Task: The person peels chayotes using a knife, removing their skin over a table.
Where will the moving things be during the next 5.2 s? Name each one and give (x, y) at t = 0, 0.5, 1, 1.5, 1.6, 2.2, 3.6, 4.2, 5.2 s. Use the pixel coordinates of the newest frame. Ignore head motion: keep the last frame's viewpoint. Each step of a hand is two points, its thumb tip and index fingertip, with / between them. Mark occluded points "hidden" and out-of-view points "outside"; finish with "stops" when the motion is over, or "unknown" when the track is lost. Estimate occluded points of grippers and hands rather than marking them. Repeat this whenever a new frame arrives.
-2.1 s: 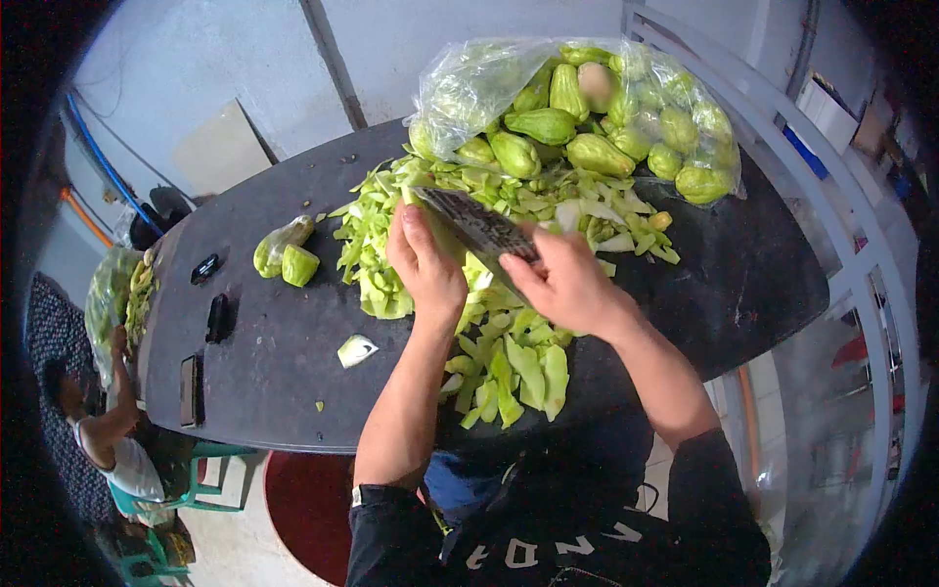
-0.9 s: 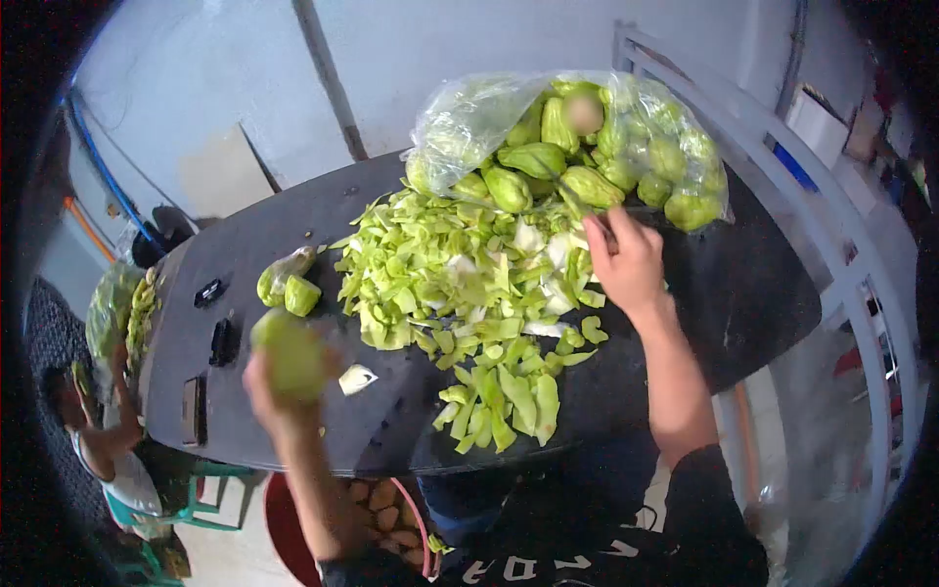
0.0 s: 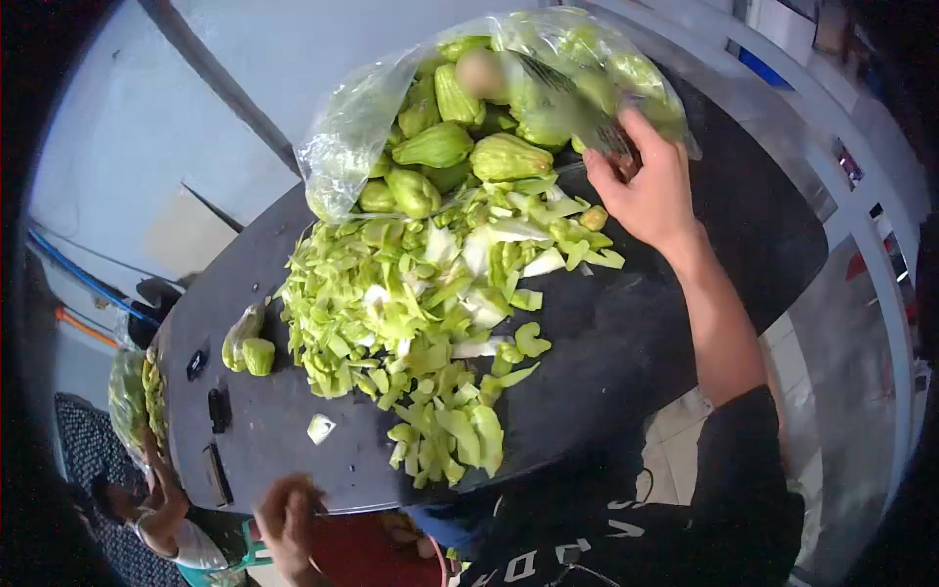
striped cleaver knife: (569, 106) (522, 165) (415, 252) (336, 310) (374, 255) (363, 304) (373, 270) (362, 321) (376, 262)
long green chayote: (412, 192) (415, 178) (345, 245) (324, 331) (323, 317) (270, 332) (300, 336) (325, 336) (334, 347)
left hand: (304, 488)/(313, 485) (436, 182)/(390, 185) (364, 269)/(359, 242) (348, 347)/(317, 305) (347, 348)/(314, 303) (244, 336)/(258, 307) (280, 337)/(298, 301) (354, 344)/(331, 317) (284, 320)/(324, 301)
right hand: (590, 151)/(603, 133) (561, 204)/(560, 160) (472, 275)/(446, 238) (385, 314)/(366, 295) (410, 280)/(408, 260) (390, 311)/(383, 294) (421, 288)/(412, 273) (404, 331)/(398, 320) (427, 285)/(430, 268)

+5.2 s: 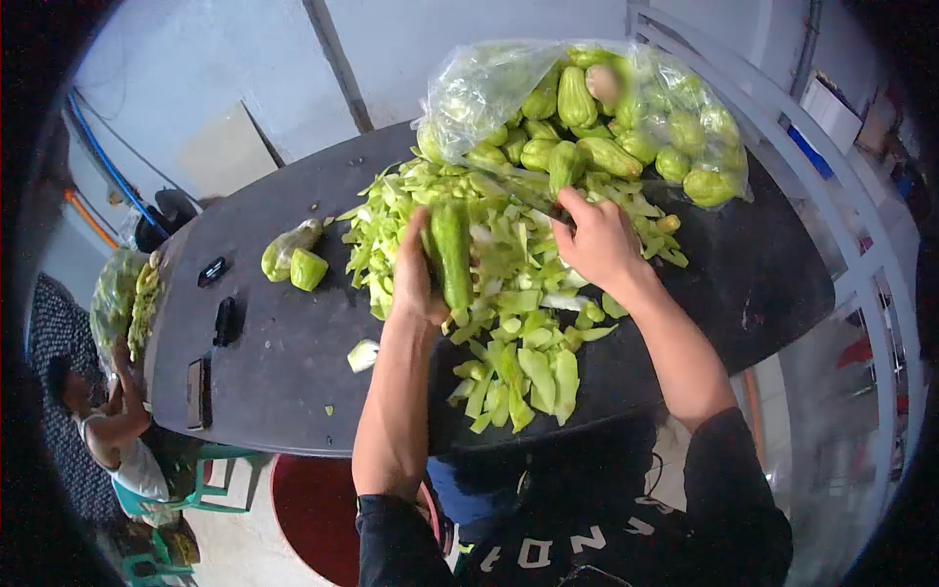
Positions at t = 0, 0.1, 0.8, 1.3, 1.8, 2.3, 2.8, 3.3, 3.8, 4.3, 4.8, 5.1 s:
striped cleaver knife: (516, 191) (517, 193) (451, 292) (458, 282) (477, 264) (495, 233) (526, 194) (457, 287) (463, 278) (498, 227) (495, 203) (511, 205)
long green chayote: (449, 255) (425, 214) (438, 238) (435, 237) (435, 242) (452, 252) (466, 247) (433, 242) (434, 237) (455, 261) (462, 255) (439, 244)
left hand: (412, 210)/(449, 211) (380, 207)/(433, 194) (410, 234)/(451, 217) (404, 233)/(445, 215) (401, 227)/(440, 212) (416, 225)/(456, 213) (432, 225)/(481, 213) (393, 231)/(443, 220) (394, 232)/(444, 216) (412, 227)/(457, 210) (423, 228)/(471, 212) (391, 228)/(437, 203)
right hand: (559, 223)/(565, 210) (555, 226)/(561, 210) (504, 286)/(499, 268) (513, 274)/(507, 257) (531, 271)/(530, 259) (540, 259)/(542, 241) (560, 225)/(562, 208) (514, 288)/(507, 270) (525, 286)/(517, 261) (541, 258)/(548, 241) (546, 237)/(545, 217) (553, 240)/(551, 220)

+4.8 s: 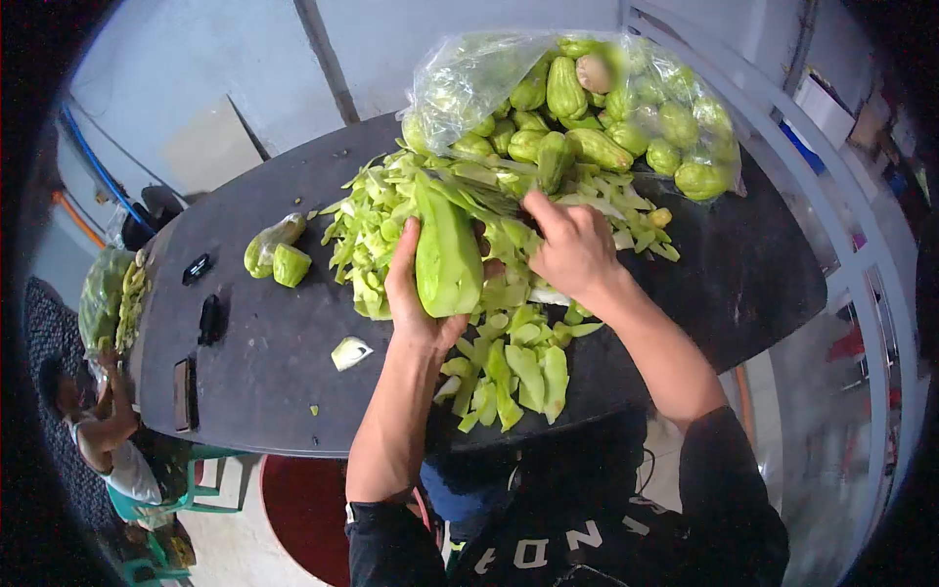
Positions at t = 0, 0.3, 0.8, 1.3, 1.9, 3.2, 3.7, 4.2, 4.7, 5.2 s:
striped cleaver knife: (481, 195) (498, 197) (421, 312) (443, 274) (459, 233) (431, 285) (446, 277) (452, 262) stops
long green chayote: (446, 249) (422, 239) (407, 252) (405, 242) (424, 260) (405, 249) (404, 245) (402, 244) (408, 242) (411, 245)
left hand: (406, 222)/(456, 204) (373, 222)/(421, 196) (359, 230)/(413, 226) (363, 232)/(413, 208) (375, 233)/(427, 192) (363, 234)/(412, 221) (364, 231)/(407, 211) (364, 230)/(408, 205) (369, 227)/(418, 209) (372, 229)/(422, 211)
right hand: (534, 230)/(534, 210) (541, 233)/(539, 212) (484, 297)/(478, 277) (504, 278)/(497, 256) (519, 264)/(523, 245) (496, 272)/(494, 263) (518, 269)/(510, 260) (520, 265)/(513, 250) stops

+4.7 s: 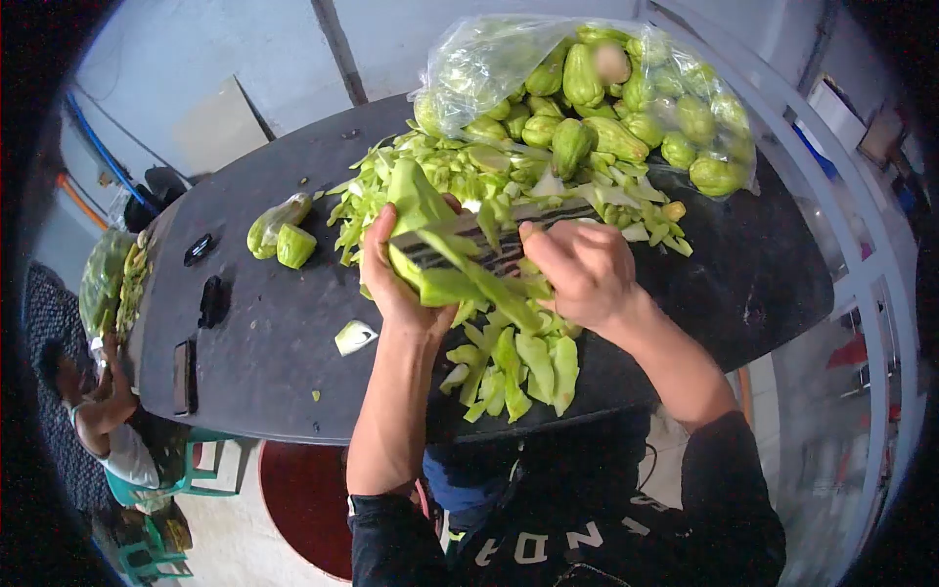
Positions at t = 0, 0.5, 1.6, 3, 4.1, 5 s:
striped cleaver knife: (467, 247) (469, 244) (457, 259) (500, 187) (468, 248) (480, 215)
long green chayote: (421, 223) (424, 227) (418, 226) (463, 245) (426, 221) (428, 232)
left hand: (381, 206)/(432, 190) (384, 208)/(437, 191) (377, 207)/(431, 190) (420, 212)/(465, 193) (386, 206)/(424, 190) (387, 214)/(423, 191)
right hand: (541, 255)/(531, 242) (541, 254)/(534, 237) (526, 254)/(521, 239) (552, 220)/(555, 202) (535, 256)/(532, 235) (544, 229)/(537, 211)

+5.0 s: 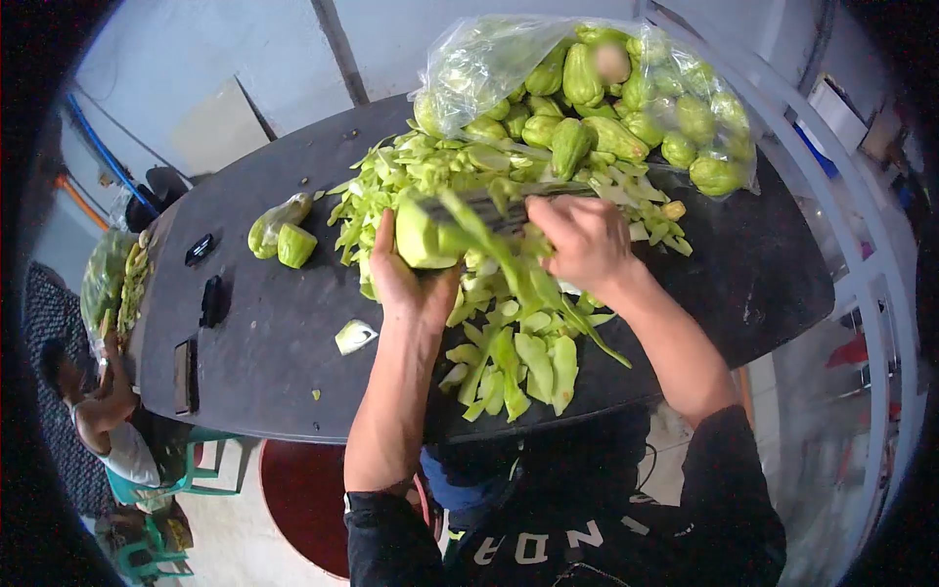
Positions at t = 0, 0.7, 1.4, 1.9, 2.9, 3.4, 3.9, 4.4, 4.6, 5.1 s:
striped cleaver knife: (478, 214) (474, 244) (507, 162) (488, 197) (467, 242) (480, 221) (500, 165) (454, 268) (445, 285) (464, 249)
long green chayote: (427, 232) (429, 214) (484, 238) (470, 246) (427, 221) (438, 228) (467, 234) (421, 230) (422, 236) (420, 228)
left hand: (386, 214)/(422, 191) (395, 206)/(440, 190) (443, 208)/(487, 196) (425, 207)/(469, 196) (382, 205)/(433, 189) (393, 202)/(435, 184) (425, 202)/(472, 193) (381, 208)/(427, 200) (384, 209)/(428, 193) (386, 208)/(433, 194)
right hand: (543, 229)/(535, 211) (542, 243)/(538, 230) (555, 203)/(562, 184) (555, 221)/(555, 209) (529, 255)/(527, 232) (538, 250)/(542, 225) (548, 208)/(552, 187) (518, 262)/(514, 240) (513, 269)/(503, 250) (526, 257)/(520, 238)

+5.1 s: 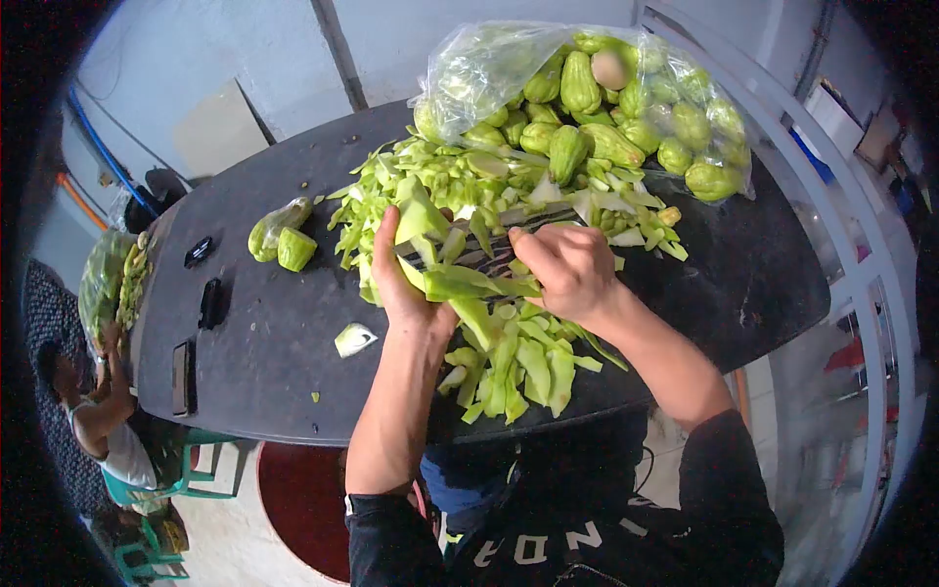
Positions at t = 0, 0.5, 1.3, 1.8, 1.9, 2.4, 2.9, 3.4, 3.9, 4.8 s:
striped cleaver knife: (464, 252) (480, 218) (460, 269) (455, 272) (459, 267) (468, 251) (479, 216) (474, 233) (503, 177) (456, 271)
long green chayote: (421, 232) (445, 251) (415, 240) (412, 240) (407, 239) (407, 243) (444, 255) (439, 254) (436, 240) (416, 233)
left hand: (388, 212)/(434, 199) (394, 212)/(441, 194) (376, 219)/(425, 211) (372, 222)/(420, 212) (374, 222)/(416, 209) (370, 219)/(410, 203) (398, 217)/(443, 202) (399, 214)/(443, 192) (395, 214)/(443, 194) (377, 219)/(425, 202)
right hand: (525, 261)/(519, 242) (532, 243)/(542, 229) (521, 264)/(512, 246) (519, 267)/(513, 251) (524, 261)/(518, 247) (522, 270)/(527, 256) (538, 253)/(537, 229) (531, 256)/(536, 238) (544, 218)/(548, 197) (526, 266)/(522, 251)

